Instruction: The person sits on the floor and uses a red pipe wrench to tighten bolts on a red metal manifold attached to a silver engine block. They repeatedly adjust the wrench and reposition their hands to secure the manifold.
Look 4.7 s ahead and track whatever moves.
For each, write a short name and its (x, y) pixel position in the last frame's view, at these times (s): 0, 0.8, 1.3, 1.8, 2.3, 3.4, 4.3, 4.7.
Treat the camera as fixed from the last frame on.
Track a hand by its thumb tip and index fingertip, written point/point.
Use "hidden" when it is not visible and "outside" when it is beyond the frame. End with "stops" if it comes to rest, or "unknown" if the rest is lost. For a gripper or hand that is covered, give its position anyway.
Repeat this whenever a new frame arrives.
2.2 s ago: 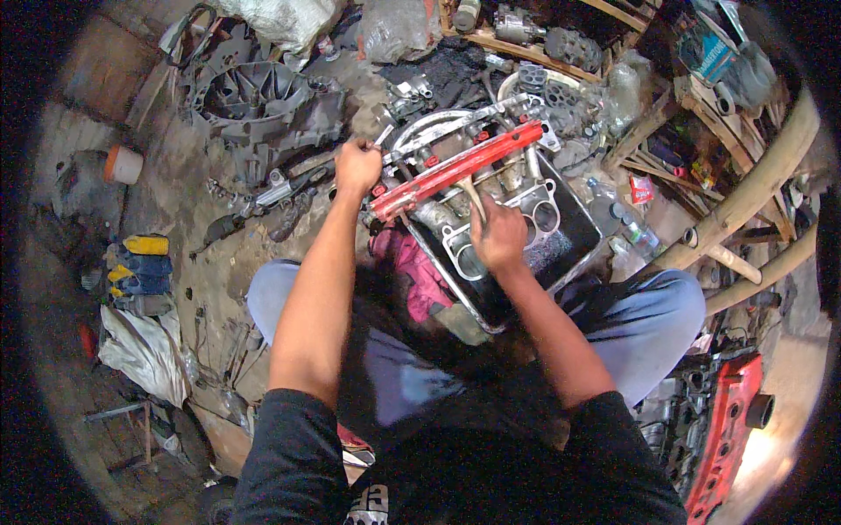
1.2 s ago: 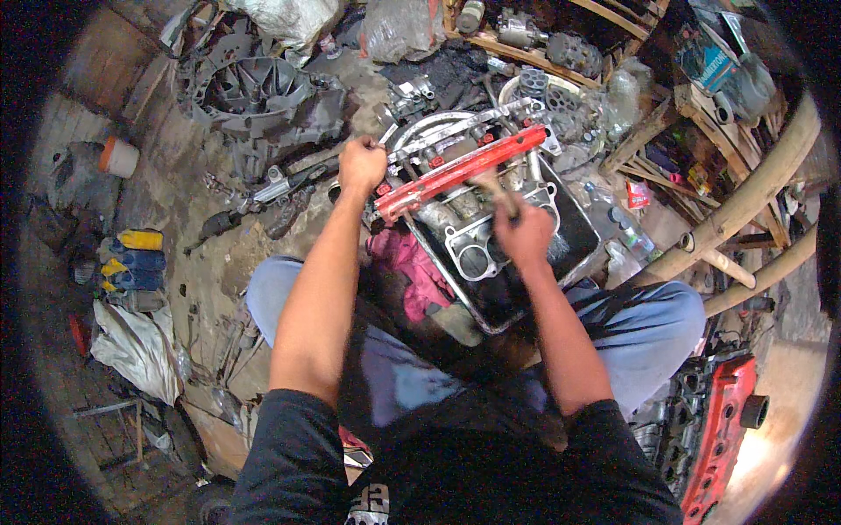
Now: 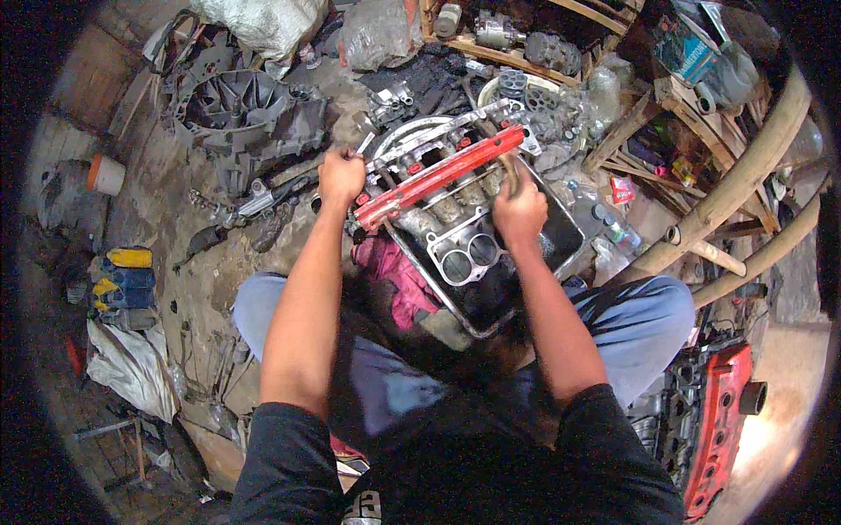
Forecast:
wooden-handled cleaning brush: (513, 175) (511, 180) (529, 185) (524, 163) (512, 174) (505, 182) (517, 219) (510, 212)
left hand: (358, 156)/(352, 155) (360, 154)/(356, 152) (357, 156)/(351, 154) (354, 156)/(348, 153) (351, 158)/(345, 161) (341, 163)/(329, 165) (346, 157)/(337, 158) (346, 156)/(338, 159)
right hand: (505, 181)/(515, 162) (513, 204)/(526, 194) (534, 193)/(551, 186) (542, 179)/(542, 169) (518, 184)/(523, 171) (505, 194)/(493, 181) (501, 222)/(507, 212) (498, 218)/(511, 207)

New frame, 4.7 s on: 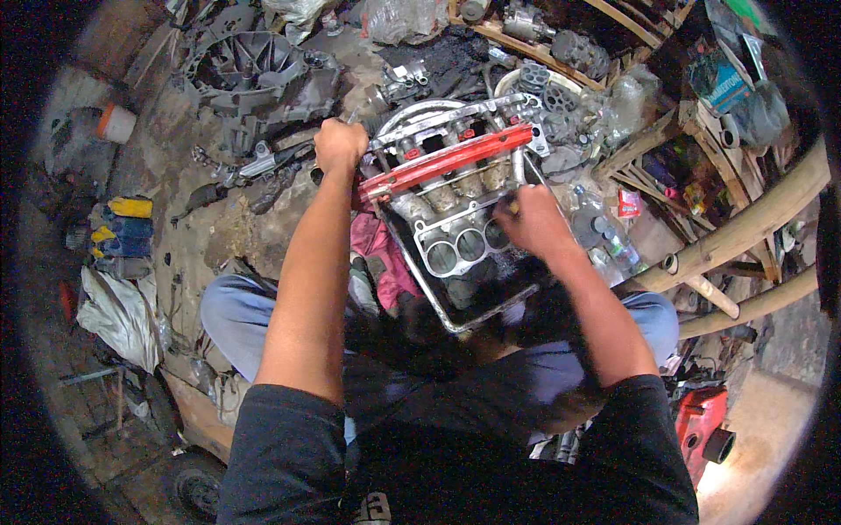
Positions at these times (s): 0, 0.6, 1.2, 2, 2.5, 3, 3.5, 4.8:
wooden-handled cleaning brush: (509, 210) (476, 234) (489, 221) (502, 215) (485, 236) (549, 193) (542, 212) (457, 235)
right hand: (496, 215)/(511, 205) (459, 233)/(466, 222) (469, 232)/(479, 222) (494, 224)/(505, 215) (471, 238)/(480, 224) (529, 194)/(540, 202) (520, 204)/(529, 209) (440, 238)/(456, 228)

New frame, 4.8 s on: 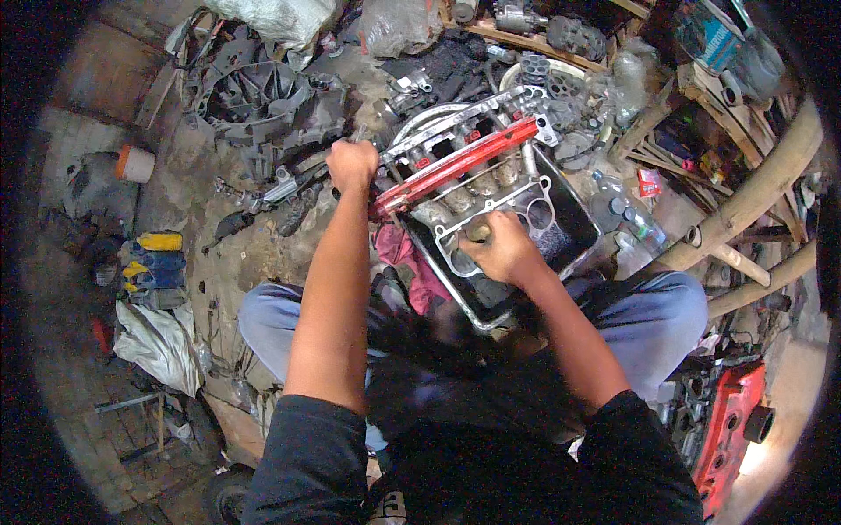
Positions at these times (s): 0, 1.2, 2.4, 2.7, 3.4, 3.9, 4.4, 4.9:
wooden-handled cleaning brush: (477, 234) (505, 225) (540, 258) (534, 267) (571, 196) (534, 206) (559, 186) (547, 182)
right hand: (460, 238)/(476, 227) (485, 230)/(498, 220) (538, 266)/(540, 250) (527, 275)/(534, 261) (555, 195)/(553, 180) (523, 205)/(525, 199) (557, 182)/(560, 178) (528, 175)/(531, 172)

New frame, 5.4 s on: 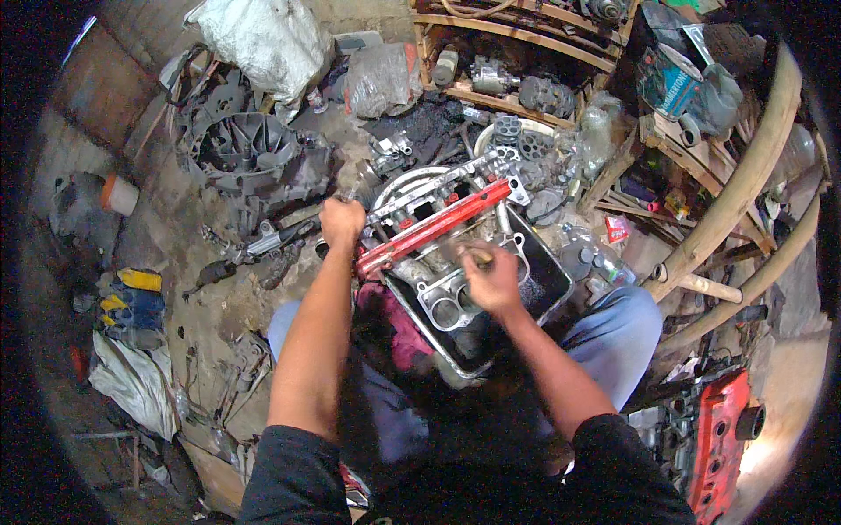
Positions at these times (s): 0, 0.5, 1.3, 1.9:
wooden-handled cleaning brush: (473, 253) (486, 242) (496, 236) (487, 246)
left hand: (349, 202)/(339, 204) (352, 202)/(342, 202) (356, 197)/(348, 201) (362, 199)/(358, 199)
right hand: (464, 249)/(467, 243) (474, 241)/(474, 236) (486, 237)/(488, 232) (477, 247)/(479, 242)

